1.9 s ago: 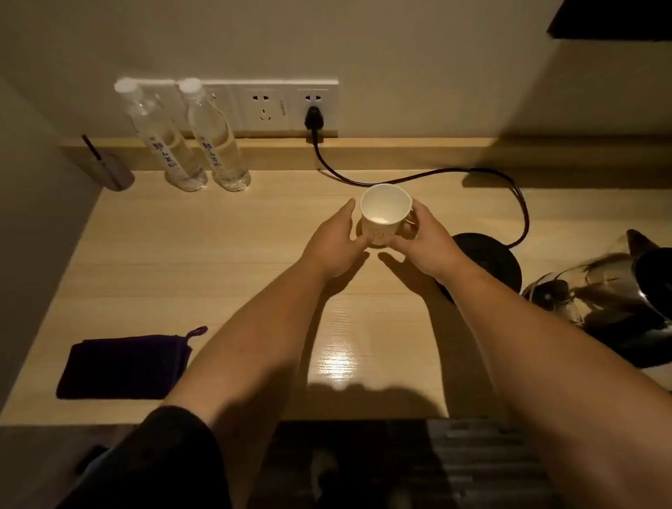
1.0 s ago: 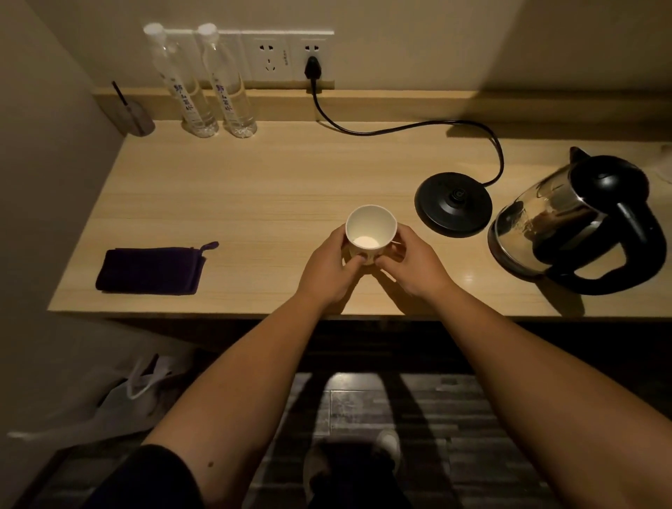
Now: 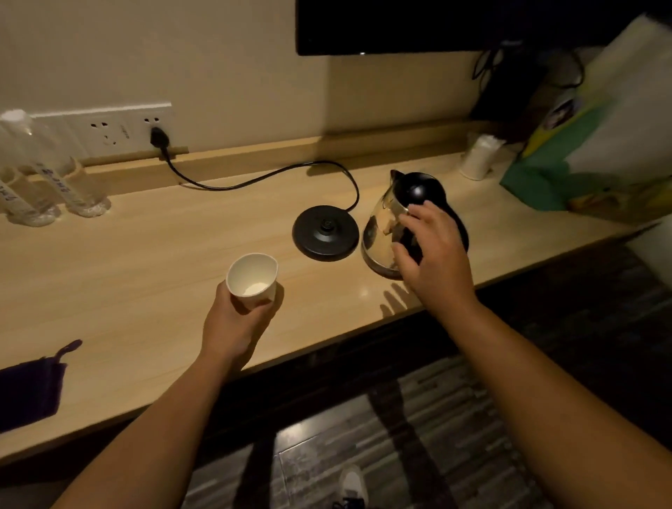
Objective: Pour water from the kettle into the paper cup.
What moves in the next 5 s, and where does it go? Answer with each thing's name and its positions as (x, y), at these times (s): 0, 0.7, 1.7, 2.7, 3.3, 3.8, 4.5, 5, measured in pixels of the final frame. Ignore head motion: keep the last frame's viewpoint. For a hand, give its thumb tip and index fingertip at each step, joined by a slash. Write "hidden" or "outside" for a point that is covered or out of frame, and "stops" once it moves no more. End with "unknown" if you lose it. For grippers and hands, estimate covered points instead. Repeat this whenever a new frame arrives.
steel electric kettle with black handle: (404, 222) (395, 223) (333, 256) (334, 245) (333, 242) (334, 239) stops
right hand: (396, 245)/(402, 215) (427, 229)/(434, 227) (317, 240)/(321, 216) (290, 232)/(289, 208) (283, 232)/(283, 207) (276, 230)/(276, 206) (271, 227)/(269, 197) (268, 226)/(265, 191)

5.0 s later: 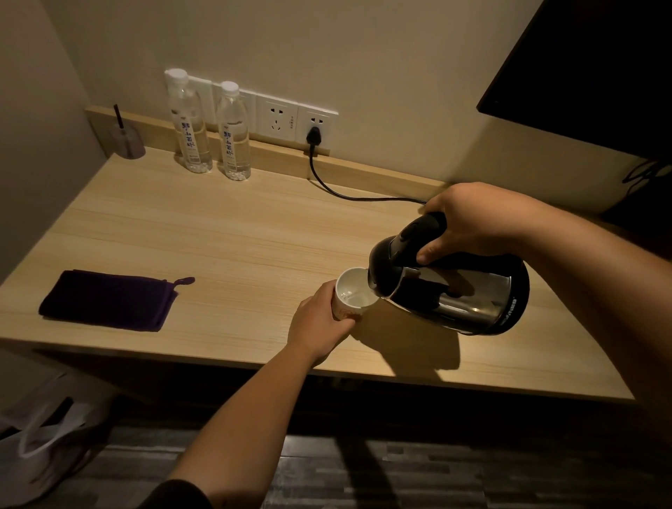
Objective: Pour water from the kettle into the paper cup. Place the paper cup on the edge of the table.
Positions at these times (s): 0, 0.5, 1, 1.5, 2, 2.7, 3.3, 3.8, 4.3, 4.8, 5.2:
white paper cup: (355, 292) (356, 292) (358, 293) (355, 292) (352, 291) (353, 291) (354, 280) (338, 210) (337, 193) stops
steel electric kettle with black handle: (446, 281) (440, 291) (439, 305) (494, 302) (515, 304) (510, 311) stops
left hand: (354, 318)/(342, 282) (360, 316)/(344, 282) (370, 316)/(344, 282) (367, 317)/(346, 285) (361, 320)/(340, 282) (361, 320)/(342, 282) (355, 306)/(351, 273) (332, 230)/(327, 203) (331, 211)/(326, 188) (332, 214)/(322, 190) (338, 291)/(315, 265)
right hand: (413, 254)/(415, 220) (438, 265)/(444, 246) (485, 297)/(493, 283) (553, 327)/(562, 323) (567, 325)/(577, 327) (425, 339)/(433, 311) (357, 301)/(362, 267) (340, 228)/(348, 202) (335, 208)/(346, 185) (341, 218)/(358, 189) (370, 261)/(371, 235)

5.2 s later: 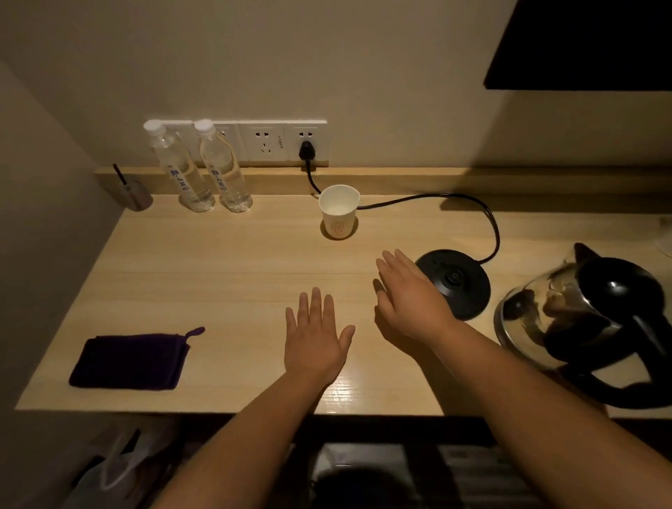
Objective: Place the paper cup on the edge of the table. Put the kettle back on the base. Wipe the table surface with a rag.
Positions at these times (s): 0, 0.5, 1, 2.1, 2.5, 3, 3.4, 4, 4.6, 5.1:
steel electric kettle with black handle: (588, 325) (588, 325) (563, 311) (490, 249) (466, 250) (466, 250) (470, 254) stops
purple rag: (130, 361) (130, 361) (130, 361) (130, 361) (130, 361) (130, 361) (130, 361) (130, 361) (125, 361) (157, 384)
left hand: (349, 321)/(324, 293) (347, 324)/(320, 296) (346, 326)/(320, 299) (345, 323)/(320, 295) (344, 323)/(320, 295) (345, 324)/(320, 295) (345, 326)/(318, 295) (224, 354)/(187, 326) (44, 373)/outside (54, 345)/(43, 358)
right hand: (379, 287)/(377, 255) (457, 319)/(458, 281) (637, 340)/outside (553, 268)/(582, 255) (508, 263)/(535, 250) (503, 266)/(529, 245) (442, 317)/(458, 271) (271, 352)/(289, 304) (95, 397)/(111, 349) (131, 430)/(104, 385)

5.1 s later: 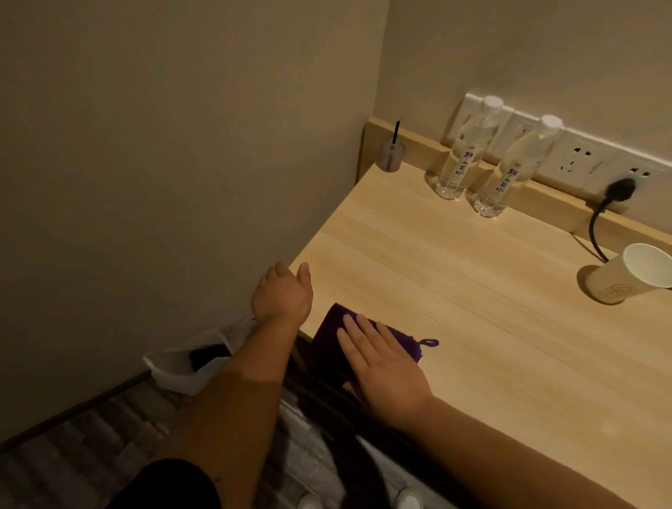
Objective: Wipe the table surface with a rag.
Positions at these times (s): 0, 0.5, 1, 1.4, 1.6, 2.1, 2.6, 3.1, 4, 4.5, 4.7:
purple rag: (362, 346) (405, 227) (368, 217) (377, 379) (394, 403) (419, 206) (443, 320) (472, 439) (515, 302) outside outside
left hand: (301, 264)/(277, 267) (296, 261)/(281, 275) (296, 263)/(285, 283) (296, 260)/(282, 274) (296, 260)/(282, 273) (295, 261)/(278, 273) (297, 260)/(279, 271) (330, 284)/(297, 267) (370, 309)/(339, 286) (375, 309)/(338, 286) (416, 334)/(382, 304)
right hand: (344, 381)/(340, 328) (405, 211)/(396, 204) (364, 230)/(356, 208) (371, 406)/(351, 371) (402, 382)/(381, 364) (427, 212)/(419, 188) (446, 344)/(431, 314) (509, 452)/(481, 419) (519, 324)/(508, 296) outside/(566, 506) outside

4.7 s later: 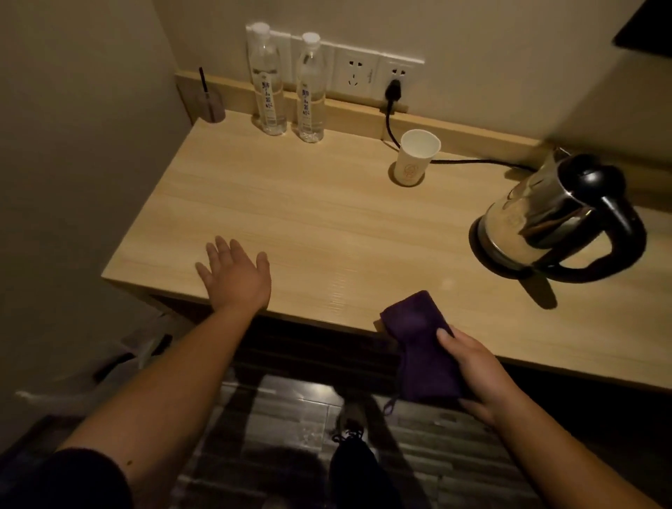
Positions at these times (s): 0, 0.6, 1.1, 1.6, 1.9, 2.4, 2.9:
purple rag: (425, 349) (406, 207) (454, 314) (457, 462) (331, 396) (266, 278) (274, 200)
left hand: (260, 254)/(227, 241) (283, 261)/(251, 248) (286, 261)/(252, 247) (322, 323)/(308, 286) (325, 394)/(335, 311) (222, 272)/(230, 263) (226, 208)/(238, 200)
right hand: (433, 331)/(416, 322) (407, 223)/(394, 200) (451, 341)/(435, 309) (463, 444)/(443, 430) (350, 393)/(319, 384) (304, 283)/(288, 269) (316, 214)/(312, 204)

